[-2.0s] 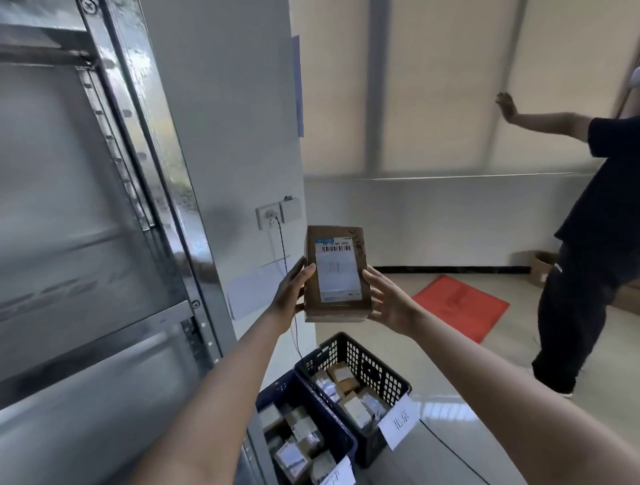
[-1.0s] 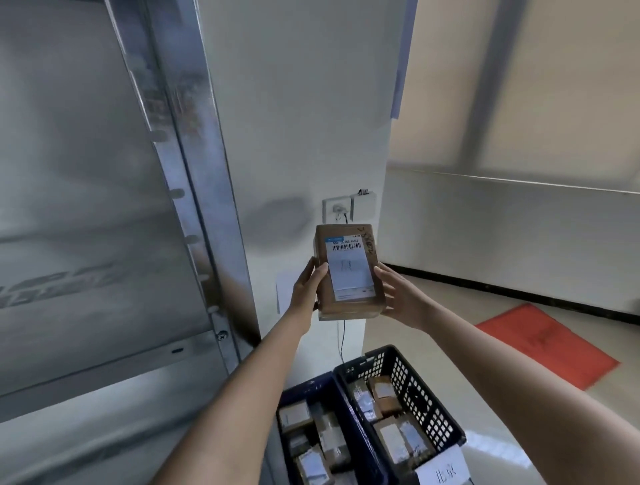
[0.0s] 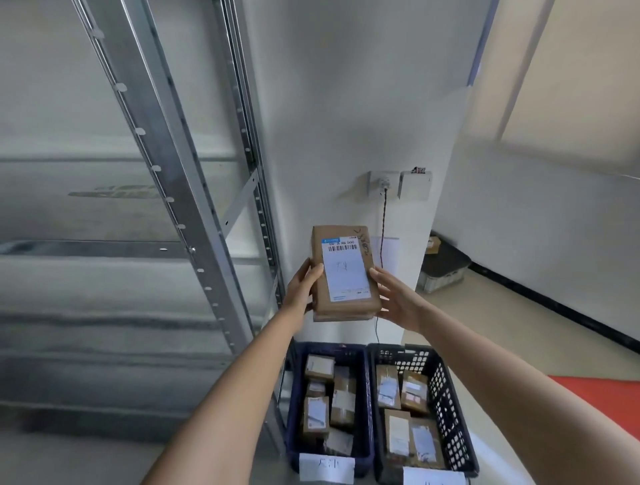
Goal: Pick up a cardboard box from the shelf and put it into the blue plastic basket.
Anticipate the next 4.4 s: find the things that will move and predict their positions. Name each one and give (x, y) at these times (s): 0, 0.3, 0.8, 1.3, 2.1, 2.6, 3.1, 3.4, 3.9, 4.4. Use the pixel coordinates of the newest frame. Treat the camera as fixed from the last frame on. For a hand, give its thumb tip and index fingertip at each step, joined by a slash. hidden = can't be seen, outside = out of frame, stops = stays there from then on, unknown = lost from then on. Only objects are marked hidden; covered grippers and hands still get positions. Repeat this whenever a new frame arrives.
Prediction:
cardboard box with white and cyan label: (345, 272) (329, 266) (321, 255) (353, 295) (345, 344) (350, 396) (341, 418) (342, 401) (345, 394) (341, 393)
left hand: (325, 264)/(329, 260) (312, 257)/(315, 251) (305, 248)/(309, 244) (331, 288)/(327, 279) (322, 339)/(324, 331) (337, 391)/(333, 384) (328, 412)/(325, 406) (331, 396)/(329, 391) (334, 390)/(332, 387) (331, 390)/(329, 387)
right hand: (367, 273)/(360, 267) (352, 267)/(348, 260) (346, 255)/(341, 248) (373, 291)/(361, 283) (362, 334)/(353, 325) (363, 391)/(360, 380) (353, 414)/(352, 408) (353, 401)/(352, 395) (355, 395)/(357, 390) (352, 393)/(354, 389)

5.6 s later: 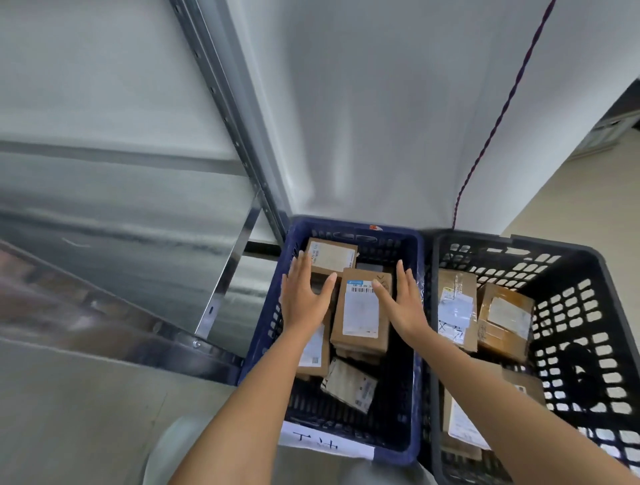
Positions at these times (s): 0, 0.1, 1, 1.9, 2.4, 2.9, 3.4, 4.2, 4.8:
left hand: (332, 273)/(307, 250) (335, 268)/(303, 234) (272, 210)/outside unknown
right hand: (374, 282)/(400, 260) (371, 276)/(398, 246) (330, 183)/(391, 13) unknown

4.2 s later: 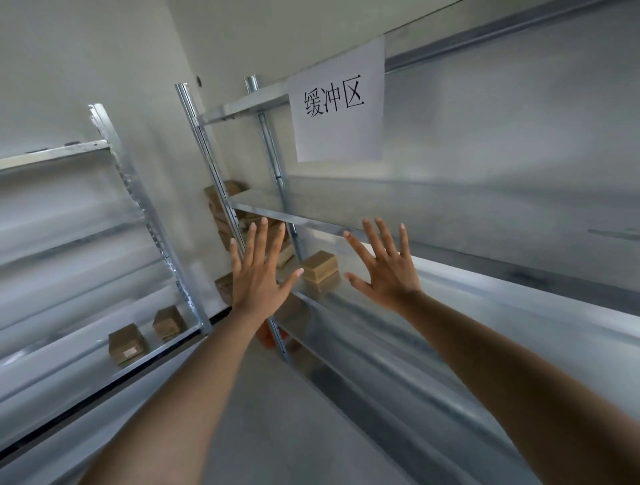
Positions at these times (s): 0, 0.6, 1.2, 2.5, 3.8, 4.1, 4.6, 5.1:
taped cardboard box with off-white label: (319, 266) (319, 266) (319, 266) (319, 266) (319, 266) (319, 266) (318, 264) (310, 251)
left hand: (300, 266)/(277, 225) (243, 241)/(226, 210) (230, 240)/(219, 213) (243, 232)/(246, 212) (298, 250)/(296, 244) (307, 256)/(308, 256) (306, 257)/(309, 262) (297, 247)/(303, 242)
right hand: (346, 272)/(350, 233) (284, 241)/(294, 210) (256, 236)/(266, 209) (260, 235)/(272, 217) (308, 254)/(325, 250) (317, 258)/(331, 260) (317, 262)/(325, 261) (304, 251)/(318, 250)

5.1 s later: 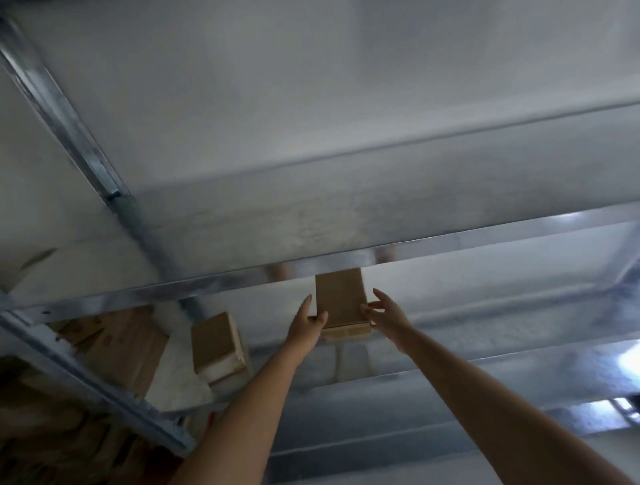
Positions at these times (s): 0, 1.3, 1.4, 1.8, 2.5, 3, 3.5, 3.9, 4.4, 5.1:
taped cardboard box with off-white label: (342, 302) (328, 348) (313, 342) (282, 324) (281, 311) (263, 314) (261, 312) (265, 314) (301, 307) (371, 299)
left hand: (327, 310)/(313, 295) (343, 387)/(295, 333) (318, 368)/(287, 324) (267, 343)/(260, 317) (238, 332)/(226, 281) (230, 338)/(234, 299) (224, 338)/(217, 289) (220, 332)/(216, 291) (261, 326)/(259, 279) (341, 307)/(329, 263)
right hand: (361, 307)/(372, 291) (378, 370)/(371, 336) (360, 367)/(353, 326) (322, 345)/(325, 305) (288, 337)/(310, 302) (310, 316)/(308, 297) (299, 329)/(294, 293) (302, 331)/(297, 297) (345, 321)/(336, 291) (421, 322)/(406, 286)

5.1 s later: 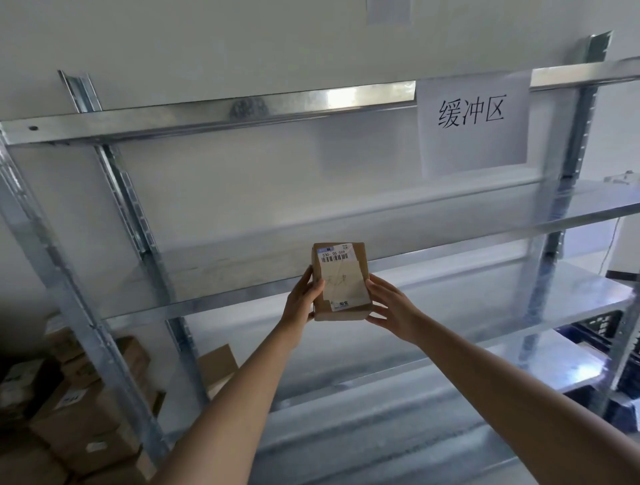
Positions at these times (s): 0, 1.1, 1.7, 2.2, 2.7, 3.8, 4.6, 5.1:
taped cardboard box with off-white label: (341, 281) (393, 283) (453, 277) (509, 266) (571, 257) outside outside outside
left hand: (328, 276)/(319, 265) (377, 278)/(368, 271) (438, 272)/(427, 263) (496, 260)/(478, 252) (560, 250)/(544, 243) outside outside outside
right hand: (363, 282)/(357, 276) (416, 285)/(409, 277) (479, 279)/(466, 271) (538, 268)/(520, 261) (603, 261)/(582, 255) outside outside outside

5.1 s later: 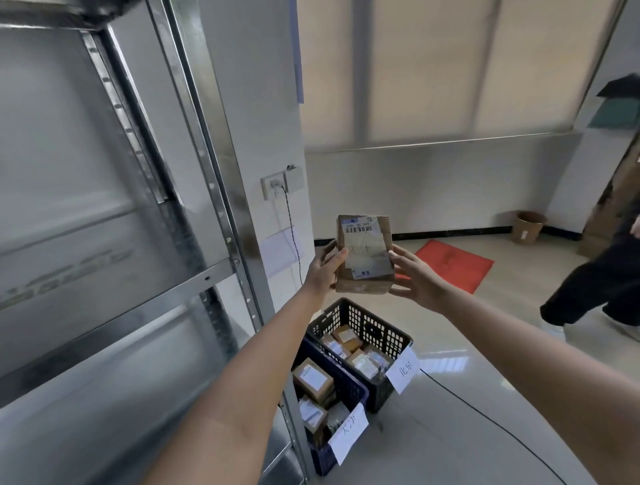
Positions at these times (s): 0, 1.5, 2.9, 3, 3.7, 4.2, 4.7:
taped cardboard box with off-white label: (364, 254) (366, 245) (368, 255) (377, 264) (367, 294) (344, 383) (340, 397)
left hand: (347, 251)/(339, 244) (357, 244)/(342, 245) (363, 255)/(347, 260) (373, 265)/(357, 270) (362, 295)/(348, 300) (338, 384)/(332, 388) (334, 398)/(327, 401)
right hand: (385, 255)/(383, 246) (383, 239)/(375, 236) (379, 244)/(367, 246) (387, 253)/(377, 254) (376, 282)/(364, 282) (351, 370)/(344, 370) (346, 386)/(340, 385)

